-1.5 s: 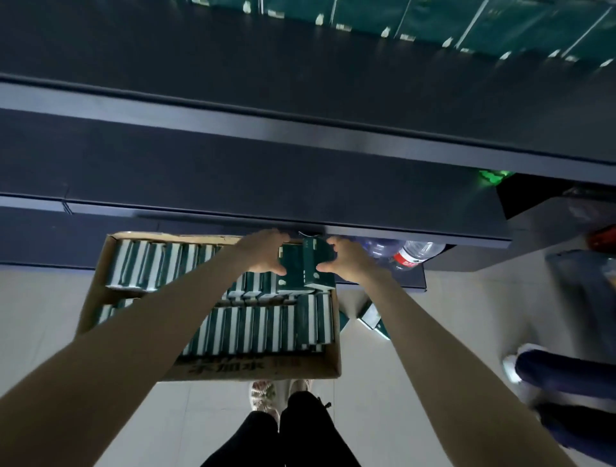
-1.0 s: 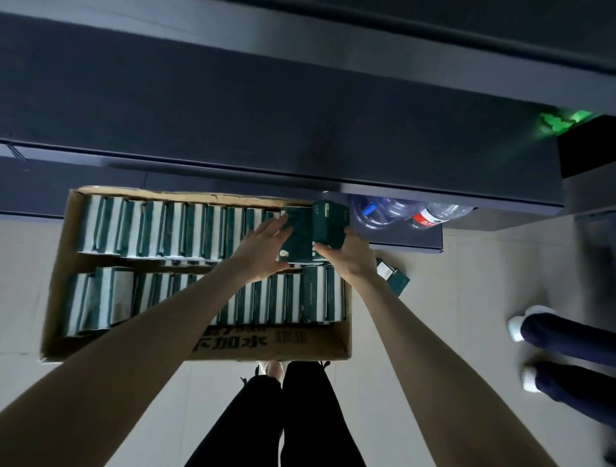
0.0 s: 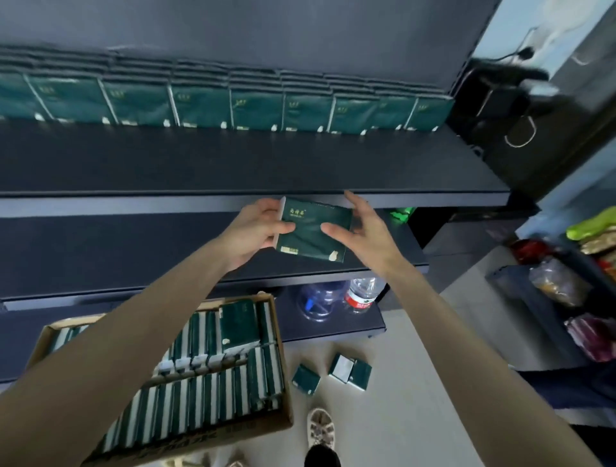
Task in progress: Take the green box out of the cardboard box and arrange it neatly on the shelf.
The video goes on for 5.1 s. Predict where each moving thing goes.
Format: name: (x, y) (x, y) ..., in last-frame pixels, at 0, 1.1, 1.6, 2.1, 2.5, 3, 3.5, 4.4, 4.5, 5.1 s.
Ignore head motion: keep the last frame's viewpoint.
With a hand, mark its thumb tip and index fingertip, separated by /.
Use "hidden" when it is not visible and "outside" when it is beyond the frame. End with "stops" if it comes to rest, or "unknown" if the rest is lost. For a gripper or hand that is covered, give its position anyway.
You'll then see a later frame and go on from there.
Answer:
green tissue pack: (313, 229) (402, 114) (395, 113) (403, 115) stops
green tissue pack: (239, 325) (239, 325) (239, 325) (239, 325) (239, 325) (239, 325) (243, 317) (246, 309) (255, 294) (398, 181)
left hand: (292, 229)/(292, 213) (367, 125)/(371, 72) (358, 123)/(367, 77) (364, 106)/(362, 64) (307, 129)/(301, 90) (208, 253)/(214, 216) (210, 340)/(204, 308) (226, 328)/(211, 289) (238, 312)/(230, 278) (380, 197)/(377, 168)
right hand: (322, 225)/(340, 194) (404, 115)/(402, 92) (396, 118)/(395, 75) (401, 100)/(393, 69) (349, 115)/(338, 82) (252, 245)/(248, 214) (238, 327)/(252, 308) (253, 318)/(258, 298) (265, 307)/(269, 284) (409, 188)/(412, 173)

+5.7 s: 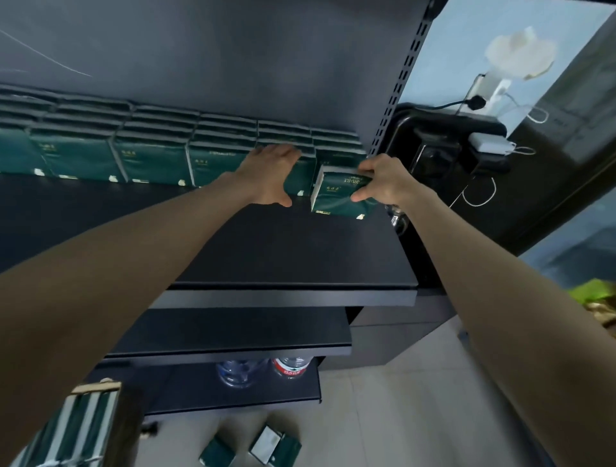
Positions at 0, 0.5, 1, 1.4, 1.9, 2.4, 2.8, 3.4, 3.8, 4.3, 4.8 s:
green tissue pack: (342, 194) (336, 179) (334, 177) (342, 180) (342, 180) (342, 180) (342, 180) hidden hidden hidden hidden
left hand: (290, 202)/(298, 144) (287, 184)/(300, 132) (288, 182)/(300, 132) (284, 170)/(289, 119) (68, 181)/(83, 113) outside outside outside outside outside outside
right hand: (352, 198)/(358, 164) (341, 179)/(346, 150) (338, 182)/(334, 139) (330, 168)/(327, 128) (169, 170)/(169, 117) outside outside outside outside outside outside

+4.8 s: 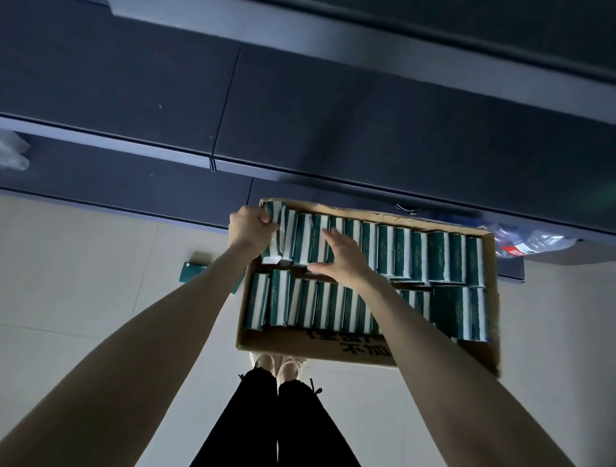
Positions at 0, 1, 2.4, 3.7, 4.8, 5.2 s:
green tissue pack: (272, 231) outside outside outside outside outside
left hand: (273, 222)/(271, 231) outside outside outside (358, 217)/(359, 141) (324, 294)/(318, 252)
right hand: (307, 264)/(322, 224) outside outside outside (438, 245)/(439, 188) (373, 311)/(377, 279)

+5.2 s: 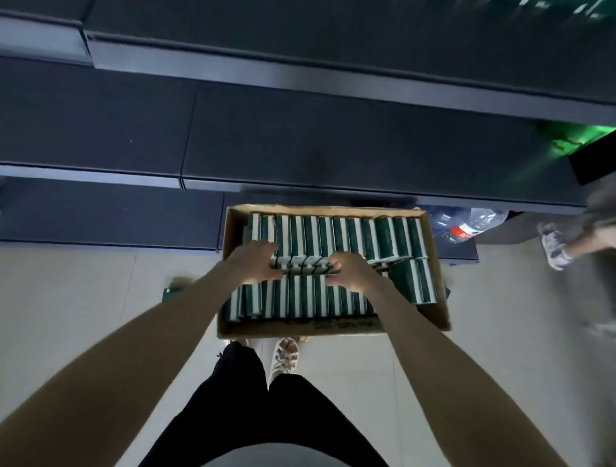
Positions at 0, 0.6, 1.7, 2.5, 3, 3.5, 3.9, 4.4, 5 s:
green tissue pack: (321, 296) (321, 291) (319, 237) outside outside outside stops
left hand: (284, 272)/(277, 242) (277, 299)/(265, 269) (292, 246)/(282, 201) outside outside outside outside outside (274, 128)/(264, 73)
right hand: (327, 281)/(329, 258) (313, 301)/(327, 286) (335, 225)/(335, 224) outside outside outside outside outside (328, 119)/(318, 75)

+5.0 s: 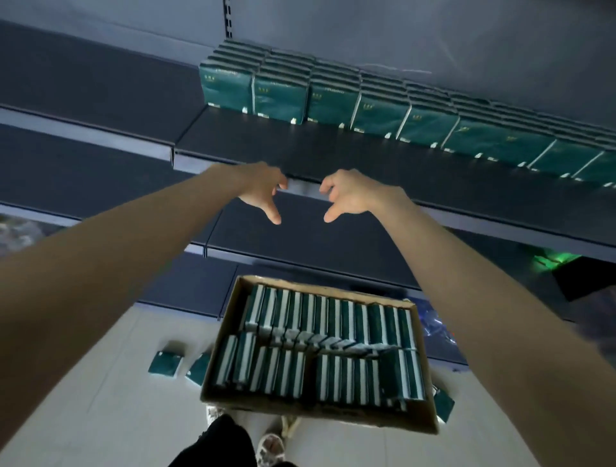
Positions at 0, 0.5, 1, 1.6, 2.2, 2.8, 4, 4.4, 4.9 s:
green tissue pack: (244, 358) (244, 358) (244, 358) (251, 356) (295, 268) (317, 134) (325, 115) (328, 120) (328, 120)
left hand: (283, 222)/(284, 186) (255, 330)/(247, 303) (223, 351)/(214, 339) (214, 352)/(215, 345) (269, 280)/(268, 250) (299, 139)/(289, 126) (287, 119)/(300, 68) (305, 98)/(310, 67) (354, 208)/(350, 167)
right hand: (324, 220)/(321, 191) (290, 338)/(291, 317) (243, 361)/(262, 353) (251, 358)/(258, 357) (304, 268)/(299, 255) (319, 138)/(322, 117) (325, 124)/(329, 76) (344, 101)/(348, 72) (396, 208)/(389, 176)

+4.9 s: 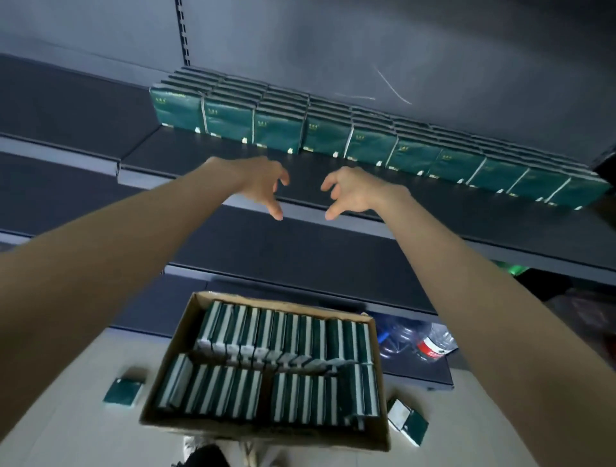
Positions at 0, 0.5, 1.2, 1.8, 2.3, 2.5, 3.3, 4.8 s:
green tissue pack: (277, 337) (277, 337) (277, 337) (275, 343) (295, 294) (301, 249) (324, 147) (335, 143)
left hand: (285, 218)/(286, 181) (288, 335)/(285, 303) (278, 358)/(287, 325) (279, 345)/(278, 343) (291, 303)/(286, 275) (284, 260)/(283, 243) (290, 145)/(299, 101) (329, 166)/(332, 130)
right hand: (325, 218)/(323, 189) (327, 339)/(325, 310) (298, 371)/(304, 334) (294, 371)/(303, 336) (305, 296)/(308, 288) (322, 253)/(322, 243) (325, 147)/(335, 126) (366, 165)/(365, 138)

